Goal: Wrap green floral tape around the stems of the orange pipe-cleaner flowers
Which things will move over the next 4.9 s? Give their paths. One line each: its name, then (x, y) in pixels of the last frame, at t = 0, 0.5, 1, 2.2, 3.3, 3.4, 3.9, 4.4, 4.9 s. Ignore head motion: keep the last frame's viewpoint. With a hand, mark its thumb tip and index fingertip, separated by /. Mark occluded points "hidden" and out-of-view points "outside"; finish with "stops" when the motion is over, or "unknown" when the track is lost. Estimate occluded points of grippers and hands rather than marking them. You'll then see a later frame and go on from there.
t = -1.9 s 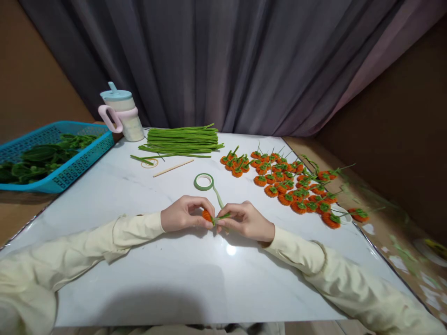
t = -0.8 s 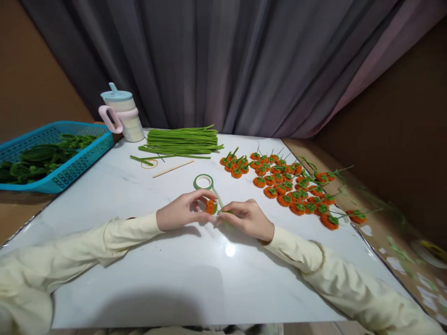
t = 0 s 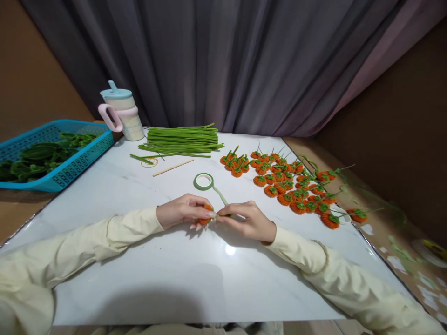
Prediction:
orange pipe-cleaner flower: (206, 214) (208, 206) (200, 218) hidden (195, 239) (197, 240) hidden hidden hidden
left hand: (215, 215)/(212, 219) (217, 216)/(214, 212) (211, 225)/(207, 224) (205, 222)/(204, 235) (204, 230)/(202, 213) (208, 232)/(202, 209) (205, 219)/(213, 221) (200, 224)/(210, 220) (207, 224)/(214, 221)
right hand: (221, 218)/(217, 220) (217, 214)/(216, 219) (214, 224)/(211, 225) (215, 229)/(208, 226) (216, 231)/(208, 232) (218, 231)/(209, 234) (213, 224)/(209, 224) (216, 229)/(210, 231) (216, 228)/(210, 230)

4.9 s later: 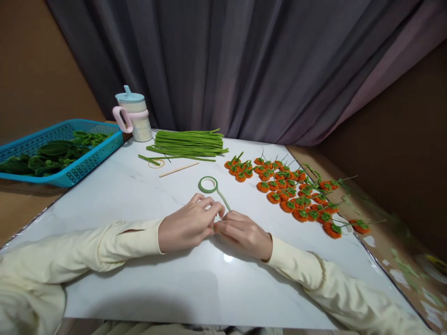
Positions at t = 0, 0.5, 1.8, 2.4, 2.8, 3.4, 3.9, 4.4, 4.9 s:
left hand: (211, 227)/(219, 223) (205, 227)/(218, 227) (217, 223)/(227, 211) (213, 217)/(228, 209) (216, 226)/(223, 214) (219, 221)/(222, 211) (212, 217)/(227, 219) (216, 226)/(226, 214) (214, 218)/(230, 209)
right hand: (220, 231)/(214, 232) (220, 235)/(211, 232) (224, 223)/(217, 224) (221, 223)/(219, 221) (222, 228)/(220, 228) (227, 226)/(217, 221) (227, 229)/(214, 227) stops

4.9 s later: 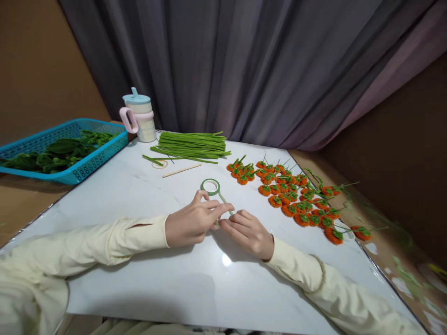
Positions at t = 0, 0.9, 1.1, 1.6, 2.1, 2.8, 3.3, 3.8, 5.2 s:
left hand: (216, 219)/(233, 211) (221, 220)/(224, 216) (218, 211)/(224, 219) (209, 221)/(218, 214) (216, 220)/(217, 219) (207, 211)/(214, 222) (215, 226)/(212, 231) (214, 196)/(214, 199) (214, 194)/(213, 200)
right hand: (227, 230)/(219, 226) (226, 222)/(221, 225) (225, 224)/(219, 226) (225, 234)/(216, 230) (229, 226)/(220, 227) (222, 225)/(218, 224) (229, 232)/(216, 226) (219, 197)/(214, 198) (215, 200)/(211, 203)

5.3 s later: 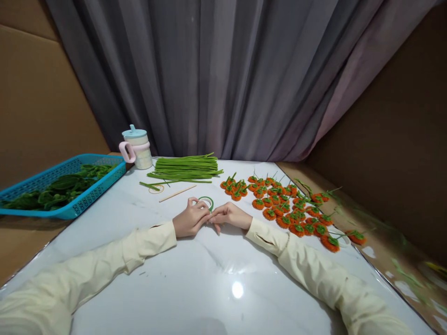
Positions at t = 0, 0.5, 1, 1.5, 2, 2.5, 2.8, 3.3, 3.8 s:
orange pipe-cleaner flower: hidden hidden hidden (194, 242) (189, 220) (191, 217) (191, 210) (189, 196) (192, 198)
left hand: (208, 215)/(209, 221) (210, 220)/(209, 226) (217, 235)/(213, 244) (218, 231)/(208, 238) (205, 204)/(195, 210) (207, 202)/(202, 210) (204, 193)/(201, 199) (199, 181)/(193, 184) (208, 184)/(201, 187)
right hand: (210, 221)/(206, 224) (211, 225)/(210, 231) (216, 240)/(213, 246) (220, 242)/(212, 247) (222, 240)/(209, 239) (223, 242)/(203, 230) (222, 240)/(204, 232) (221, 241)/(208, 237) (221, 240)/(209, 238)

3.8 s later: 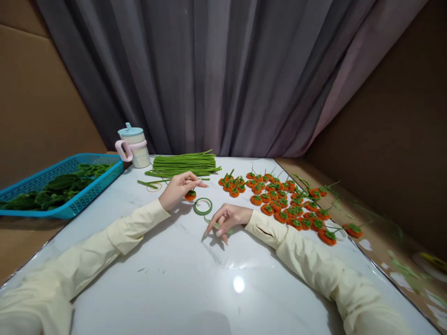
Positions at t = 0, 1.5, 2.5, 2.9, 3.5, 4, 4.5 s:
orange pipe-cleaner flower: (190, 195) hidden (243, 177) (243, 177) (243, 177) hidden hidden
orange pipe-cleaner flower: (227, 188) (227, 188) (227, 188) (227, 188) (223, 188) (200, 211) (207, 196)
green floral tape roll: (203, 207) (203, 207) (203, 207) (203, 207) (203, 207) (203, 207) (222, 193)
right hand: (218, 236)/(207, 234) (227, 240)/(212, 240) (221, 234)/(219, 234) (216, 231)/(213, 232) (216, 232)/(211, 233) (218, 224)/(211, 226) (218, 211)/(217, 214)

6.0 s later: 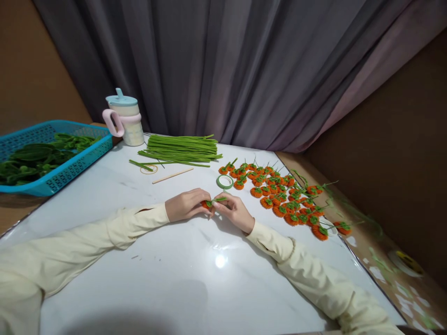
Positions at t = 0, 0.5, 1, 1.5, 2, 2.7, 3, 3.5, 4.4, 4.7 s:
right hand: (213, 204)/(213, 206) (211, 206)/(214, 207) (213, 206)/(213, 205) (212, 205)/(213, 205) (213, 206)/(214, 202) (220, 212)/(211, 212) (221, 211)/(212, 211) (216, 214)/(214, 210) (213, 211)/(215, 209) (213, 211)/(215, 209)

